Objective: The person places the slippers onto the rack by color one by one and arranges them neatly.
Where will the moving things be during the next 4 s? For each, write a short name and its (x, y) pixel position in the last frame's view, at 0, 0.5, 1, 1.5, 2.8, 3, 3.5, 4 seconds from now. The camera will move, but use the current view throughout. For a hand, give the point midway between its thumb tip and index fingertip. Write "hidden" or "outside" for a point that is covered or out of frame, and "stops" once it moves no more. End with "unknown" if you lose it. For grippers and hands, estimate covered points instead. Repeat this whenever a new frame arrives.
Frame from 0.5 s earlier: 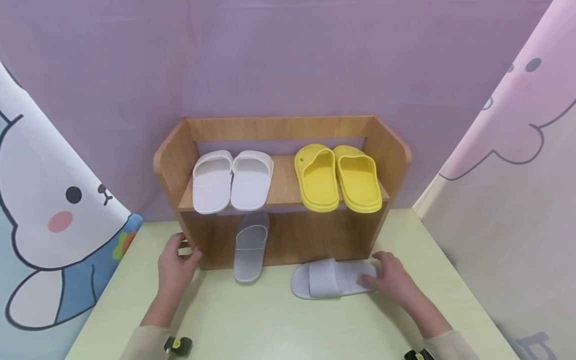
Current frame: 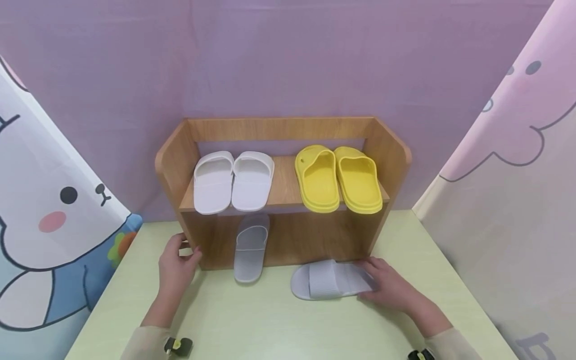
gray slide slipper: (335, 279) (334, 280) (332, 281) (328, 284) (320, 248) (319, 245) (311, 240) (301, 237)
right hand: (355, 280) (355, 280) (356, 284) (354, 291) (341, 268) (338, 265) (326, 260) (312, 255)

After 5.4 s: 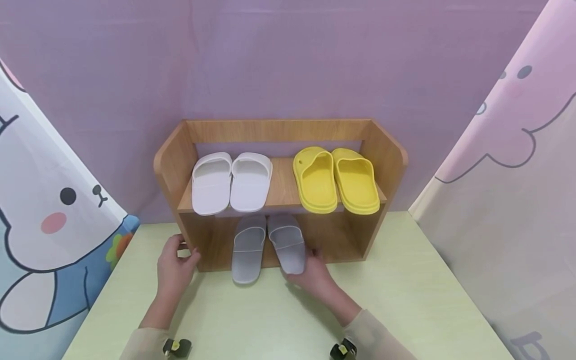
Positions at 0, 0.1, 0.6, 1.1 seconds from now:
right hand: (291, 260) (290, 263) (283, 268) (281, 272)

